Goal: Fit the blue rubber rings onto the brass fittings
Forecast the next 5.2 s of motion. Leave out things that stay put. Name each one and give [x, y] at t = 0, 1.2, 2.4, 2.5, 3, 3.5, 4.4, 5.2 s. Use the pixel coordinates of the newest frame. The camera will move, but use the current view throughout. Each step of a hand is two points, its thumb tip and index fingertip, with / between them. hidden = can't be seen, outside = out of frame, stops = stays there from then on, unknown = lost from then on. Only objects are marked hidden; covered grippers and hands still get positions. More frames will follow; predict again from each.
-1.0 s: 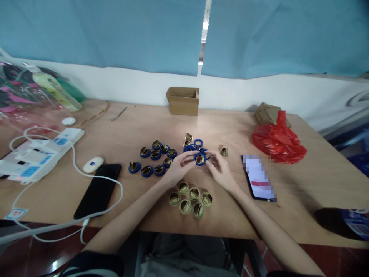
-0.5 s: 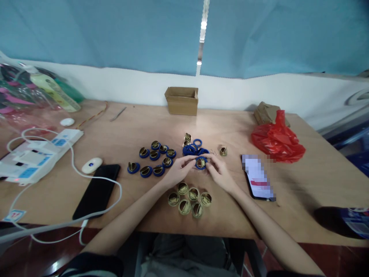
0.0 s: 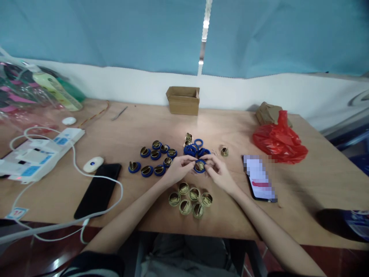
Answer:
brass fitting with blue ring: [199, 166] [202, 162] [198, 160] [198, 161] [197, 164] [198, 164] [195, 158] [195, 156]
left hand: [197, 163]/[199, 162] [200, 166]/[201, 160] [201, 167]/[199, 157] [201, 167]/[197, 157] [198, 170]/[199, 158] [198, 168]/[199, 157] [198, 163]/[198, 153] [197, 161]/[193, 152]
right hand: [204, 165]/[201, 161] [206, 164]/[204, 155] [205, 164]/[201, 163] [206, 164]/[201, 162] [203, 168]/[201, 169] [204, 167]/[202, 170] [223, 152]/[219, 152] [211, 165]/[215, 166]

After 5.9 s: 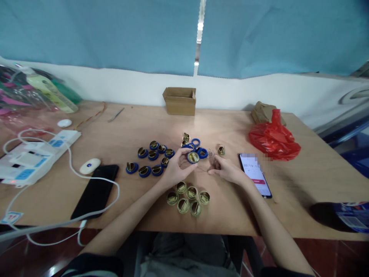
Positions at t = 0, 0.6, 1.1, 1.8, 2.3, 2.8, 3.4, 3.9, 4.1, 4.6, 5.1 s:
brass fitting with blue ring: [193, 157] [172, 139] [173, 141] hidden hidden [171, 142] stops
brass fitting: [184, 142] [184, 142] [184, 142] [185, 140] [188, 143] [192, 156] [192, 158] [192, 158] [193, 158] [197, 165] [197, 166]
left hand: [196, 164]/[192, 152] [178, 143]/[173, 136] [174, 143]/[173, 141] [188, 144]/[184, 144] [186, 142]/[188, 137] [189, 155]/[192, 153] [188, 156]/[194, 154] [188, 156]/[195, 154] [190, 155]/[194, 155] [197, 161]/[200, 166] [198, 164]/[200, 166]
right hand: [209, 171]/[214, 167] [208, 170]/[216, 168] [208, 170]/[214, 168] [207, 170]/[214, 169] [207, 168]/[211, 167] [211, 170]/[207, 170] [207, 166]/[211, 167] [206, 168]/[212, 171] [204, 164]/[211, 169] [203, 161]/[204, 165] [200, 167]/[204, 169]

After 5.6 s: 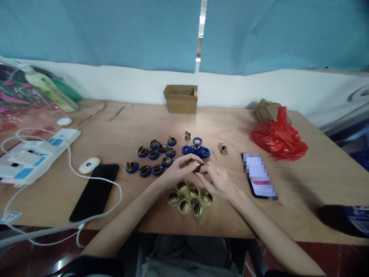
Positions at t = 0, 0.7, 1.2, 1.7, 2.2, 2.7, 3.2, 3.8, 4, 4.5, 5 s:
brass fitting: [197, 167] [196, 171] [197, 167] [196, 171] [198, 167] [197, 163] [194, 157] [195, 158] [195, 157] [196, 159] [199, 157]
blue rubber ring: hidden hidden hidden hidden hidden [203, 150] [201, 152] [203, 151] [203, 151] [196, 158] [199, 157]
left hand: [199, 163]/[202, 163] [196, 166]/[201, 169] [197, 161]/[202, 163] [200, 163]/[202, 171] [200, 163]/[205, 166] [197, 157]/[198, 159] [198, 162]/[196, 151] [200, 166]/[198, 154] [199, 164]/[197, 155] [197, 168]/[197, 153] [198, 164]/[194, 147]
right hand: [199, 174]/[199, 176] [198, 177]/[198, 180] [198, 176]/[197, 173] [201, 169]/[204, 165] [200, 166]/[200, 162] [207, 160]/[205, 157] [205, 157]/[201, 147] [202, 156]/[200, 153] [203, 154]/[202, 151] [201, 165]/[199, 159] [200, 163]/[200, 152]

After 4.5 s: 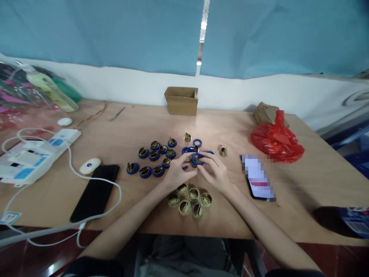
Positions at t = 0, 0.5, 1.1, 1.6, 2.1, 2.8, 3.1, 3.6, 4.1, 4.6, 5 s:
left hand: [197, 169]/[197, 154] [198, 166]/[194, 149] [195, 160]/[191, 148] [194, 159]/[191, 148] [195, 159]/[194, 152] [199, 163]/[198, 154] [199, 164]/[198, 155] [199, 166]/[198, 156] [196, 162]/[200, 159] [196, 161]/[198, 159] [198, 163]/[199, 156]
right hand: [201, 166]/[199, 161] [200, 165]/[201, 154] [200, 166]/[199, 162] [199, 166]/[200, 154] [198, 167]/[200, 155] [204, 164]/[199, 151] [206, 161]/[199, 152] [205, 163]/[198, 154] [205, 160]/[199, 155] [205, 159]/[201, 160] [204, 162]/[201, 160]

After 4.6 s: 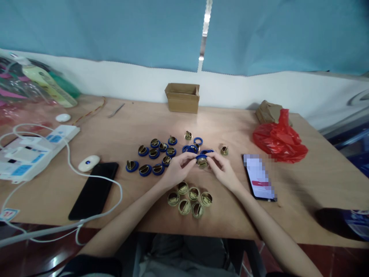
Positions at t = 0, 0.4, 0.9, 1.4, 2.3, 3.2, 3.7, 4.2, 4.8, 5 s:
brass fitting: [202, 162] [200, 158] [192, 154] [193, 157] [195, 160] [196, 161] [193, 163] [192, 169] [195, 163] [196, 165]
blue rubber ring: [202, 158] [200, 158] [192, 154] [193, 157] [195, 161] [196, 162] [193, 163] [192, 169] [195, 163] [197, 165]
left hand: [197, 160]/[199, 158] [199, 162]/[200, 155] [196, 159]/[188, 159] [198, 162]/[190, 164] [200, 165]/[193, 167] [200, 166]/[193, 168] [198, 165]/[199, 163] [202, 166]/[203, 170] [203, 173]/[198, 156] [205, 176]/[199, 159]
right hand: [206, 158]/[202, 159] [205, 162]/[202, 159] [220, 153]/[218, 149] [217, 160]/[216, 154] [219, 160]/[217, 157] [216, 164]/[220, 164] [214, 166]/[220, 170] [205, 161]/[210, 167] [210, 160]/[210, 164] [208, 159]/[210, 168]

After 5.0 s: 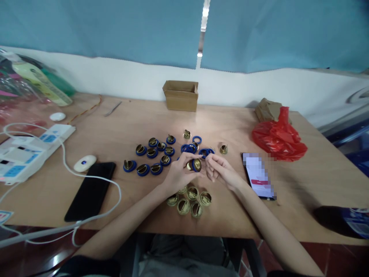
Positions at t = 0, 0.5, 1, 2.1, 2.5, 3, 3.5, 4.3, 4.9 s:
brass fitting: [194, 165] [193, 158] [195, 165] [168, 176] [171, 171] stops
blue rubber ring: [195, 165] [194, 158] [196, 166] [168, 176] [172, 172] stops
blue rubber ring: [181, 161] [181, 161] [181, 161] [181, 161] [181, 161] [182, 162] [186, 126] [187, 132] [188, 133]
left hand: [204, 175]/[198, 158] [200, 166]/[198, 149] [201, 173]/[200, 163] [168, 178]/[173, 172] [172, 172]/[176, 171] [183, 165]/[179, 163] [188, 128]/[191, 120] [189, 137]/[186, 129] [189, 139]/[186, 133]
right hand: [207, 158]/[210, 167] [207, 158]/[207, 165] [212, 152]/[214, 160] [210, 154]/[215, 162] [210, 155]/[214, 162] [208, 156]/[212, 162] [208, 155]/[213, 162] [207, 157]/[211, 162] [205, 159]/[209, 163]

